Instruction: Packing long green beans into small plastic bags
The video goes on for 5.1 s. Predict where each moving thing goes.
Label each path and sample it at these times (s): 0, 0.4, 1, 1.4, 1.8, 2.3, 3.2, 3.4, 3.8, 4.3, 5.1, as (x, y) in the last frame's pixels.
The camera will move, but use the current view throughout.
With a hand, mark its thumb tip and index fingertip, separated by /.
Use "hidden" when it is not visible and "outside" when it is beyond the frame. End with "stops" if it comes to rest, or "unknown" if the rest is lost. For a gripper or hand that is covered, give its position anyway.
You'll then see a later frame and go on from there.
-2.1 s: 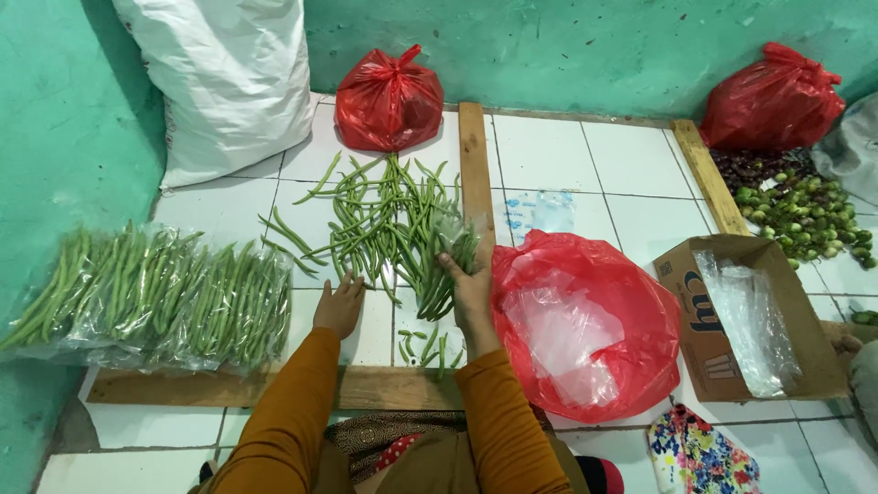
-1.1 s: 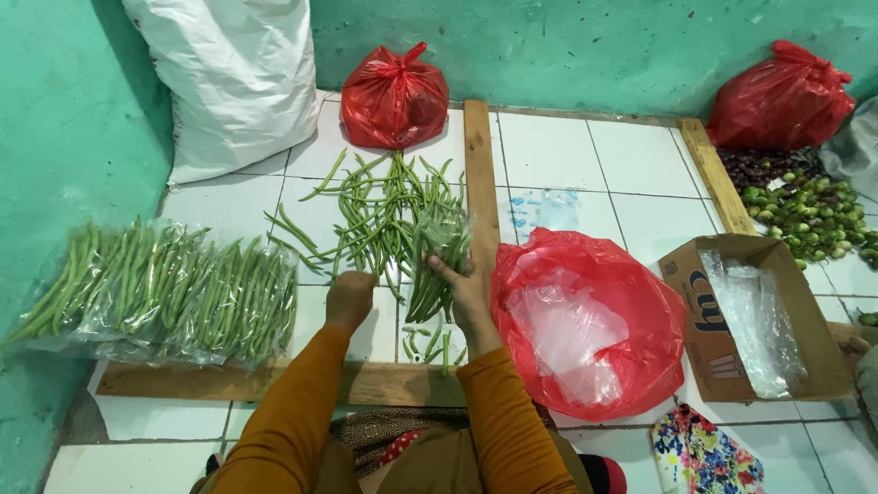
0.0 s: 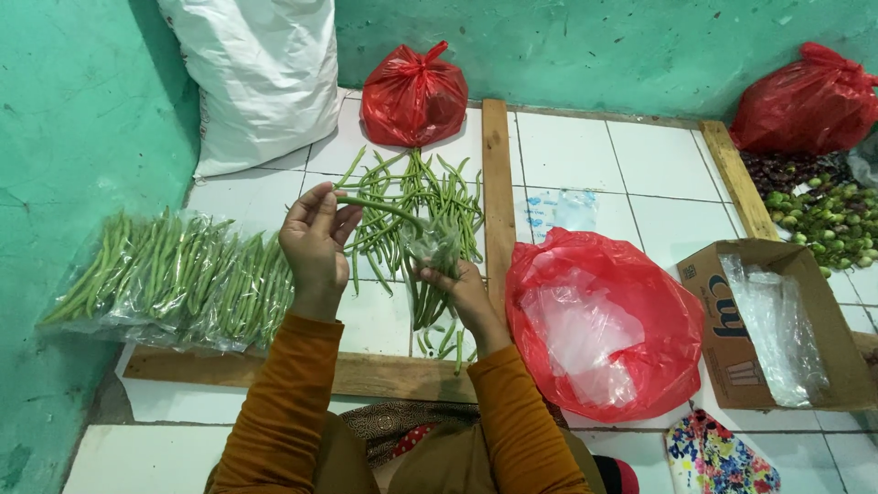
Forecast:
clear plastic bag full of green beans: (431, 272) (430, 273) (431, 276) (427, 280) (424, 281) (436, 273) (421, 269) (421, 272) (415, 272) (410, 269) (409, 267)
long green bean: (380, 206) (395, 222) (416, 234) hidden hidden hidden hidden hidden hidden hidden hidden
left hand: (327, 195)/(326, 187) (372, 206)/(373, 200) (414, 231)/(409, 231) (409, 247)/(400, 253) (406, 233)/(405, 243) (430, 275)/(409, 239) (415, 261)/(417, 265) (416, 264)/(414, 266) (416, 263)/(411, 262) (411, 257)/(407, 254) (419, 262)/(409, 253)
right hand: (411, 271)/(416, 264) (429, 257)/(423, 259) (434, 246)/(426, 258) (424, 255)/(417, 269) (431, 250)/(417, 260) (447, 238)/(432, 249) (430, 255)/(425, 250) (432, 256)/(425, 250) (422, 263)/(417, 263) (424, 264)/(420, 244) (429, 259)/(432, 237)

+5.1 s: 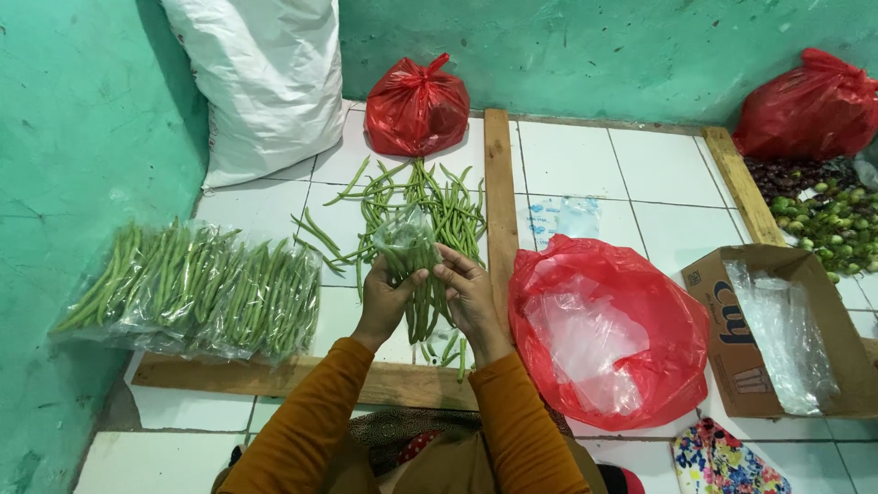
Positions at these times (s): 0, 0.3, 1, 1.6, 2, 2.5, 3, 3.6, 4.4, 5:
clear plastic bag full of green beans: (414, 272) (405, 273) (379, 293) (275, 295) (260, 298) (269, 292) (269, 287) (260, 293) stops
small clear plastic bag: hidden hidden hidden hidden hidden hidden hidden hidden (567, 355) (580, 343)
left hand: (425, 267)/(414, 258) (415, 269)/(404, 258) (363, 357)/(361, 328) (247, 333)/(208, 340) (272, 337)/(195, 340) (257, 343)/(231, 317) (266, 332)/(232, 301) (444, 338)/(453, 300) (552, 374)/(562, 357) (558, 342)/(556, 345)
right hand: (434, 264)/(437, 242) (426, 266)/(426, 241) (359, 288)/(362, 283) (260, 264)/(286, 264) (236, 295)/(258, 240) (236, 312)/(241, 280) (256, 306)/(263, 269) (524, 307)/(546, 274) (564, 369)/(561, 357) (596, 342)/(596, 338)

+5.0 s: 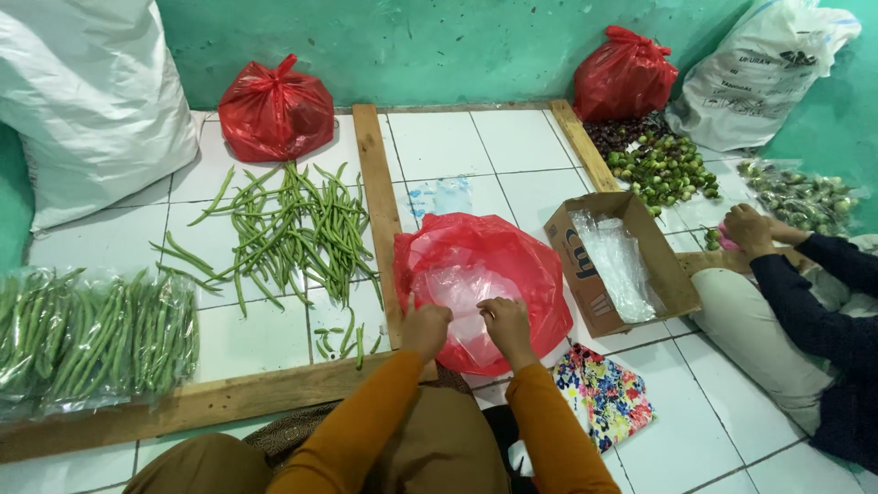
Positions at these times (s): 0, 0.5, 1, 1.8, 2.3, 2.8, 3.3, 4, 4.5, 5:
small clear plastic bag: (466, 316) (358, 290) (216, 330) (278, 307) (274, 328) (283, 313) (282, 305) (269, 305) (264, 304) (254, 316)
left hand: (447, 319)/(447, 322) (298, 303)/(293, 296) (171, 320)/(151, 346) (264, 324)/(252, 300) (299, 359)/(258, 283) (294, 342)/(278, 314) (292, 320)/(286, 314) (275, 309)/(270, 309) (268, 307)/(265, 306) (257, 307)/(255, 305)
right hand: (479, 311)/(479, 308) (410, 274)/(411, 266) (259, 325)/(263, 309) (295, 304)/(293, 303) (291, 318)/(287, 312) (302, 306)/(290, 290) (305, 293)/(279, 294) (333, 295)/(323, 284) (328, 281)/(334, 274) (344, 216)/(343, 217)

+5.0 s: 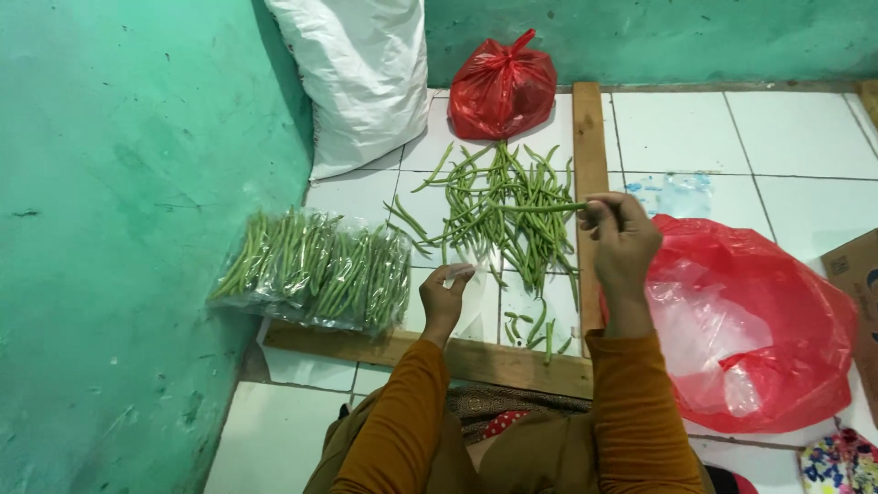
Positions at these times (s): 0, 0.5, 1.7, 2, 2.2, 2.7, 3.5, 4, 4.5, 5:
small clear plastic bag: (469, 279) (474, 269) (493, 276) (494, 272) (487, 260) (485, 255) stops
long green bean: (539, 207) (524, 247) (488, 301) (498, 283) (488, 281) (486, 270) stops
long green bean: hidden hidden hidden hidden hidden hidden hidden (546, 223) (590, 238) (588, 227)
left hand: (473, 271)/(471, 269) (479, 271)/(477, 272) (485, 264)/(492, 254) (507, 292)/(501, 272) (495, 283)/(489, 268) (490, 280)/(485, 264) (486, 279)/(486, 264) (487, 283)/(481, 264) stops
right hand: (593, 199)/(591, 200) (553, 223)/(551, 226) (506, 273)/(505, 253) (518, 248)/(515, 240) (536, 221)/(532, 222) (522, 277)/(520, 265) (526, 288)/(524, 275) (564, 226)/(561, 223) (672, 198)/(655, 206) (693, 210)/(676, 211)

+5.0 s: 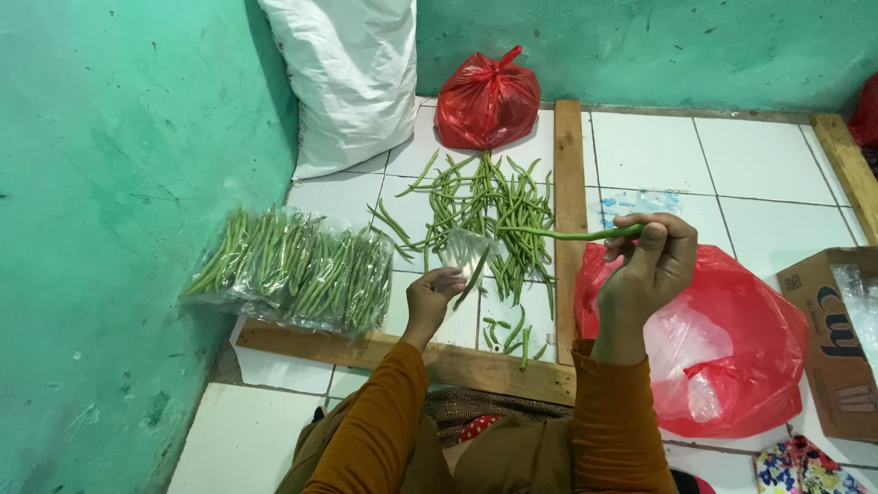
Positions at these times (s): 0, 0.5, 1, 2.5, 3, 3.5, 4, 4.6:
small clear plastic bag: (468, 258) (475, 265) (492, 284) (476, 268) (451, 251) (451, 251) (449, 253) (425, 228)
long green bean: (472, 277) (479, 285) (491, 310) hidden hidden hidden hidden hidden
long green bean: (569, 235) (552, 251) (525, 265) (481, 274) hidden hidden hidden hidden
left hand: (466, 287)/(460, 270) (470, 289)/(467, 273) (481, 291)/(487, 291) (486, 305)/(479, 281) (462, 282)/(453, 266) (462, 283)/(455, 267) (457, 281)/(451, 267) (455, 247)/(433, 239)
right hand: (666, 222)/(650, 222) (627, 211)/(613, 215) (567, 215)/(559, 217) (491, 251)/(498, 234) (512, 273)/(514, 259) (512, 308)/(508, 293) (518, 292)/(520, 280) (512, 240)/(530, 233)

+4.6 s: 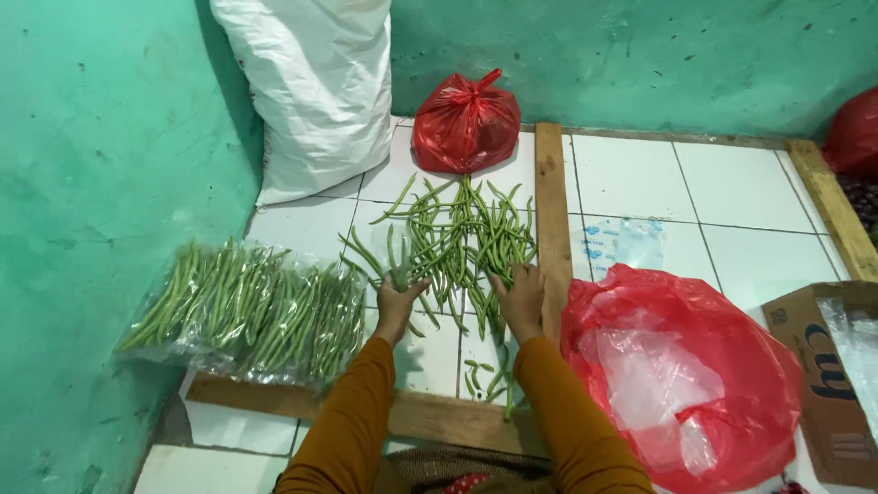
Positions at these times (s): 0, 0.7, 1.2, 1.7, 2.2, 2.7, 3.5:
small clear plastic bag: (399, 261) (448, 218) (455, 257) (457, 299) (425, 290) (435, 318) (469, 330)
pile of loose green beans: (469, 243) (463, 238) (454, 270) (458, 301) (468, 324) stops
long green bean: hidden hidden hidden hidden hidden (533, 296) (508, 308)
left hand: (431, 282)/(409, 272) (448, 235)/(437, 226) (455, 275)/(448, 268) (453, 315)/(448, 309) (441, 301)/(441, 310) (455, 333)/(446, 334) (480, 331)/(480, 320)
right hand: (493, 273)/(511, 265) (467, 235)/(495, 211) (447, 285)/(468, 263) (458, 330)/(468, 307) (492, 344)/(478, 334) (523, 298)/(555, 280) (514, 290)/(544, 255)

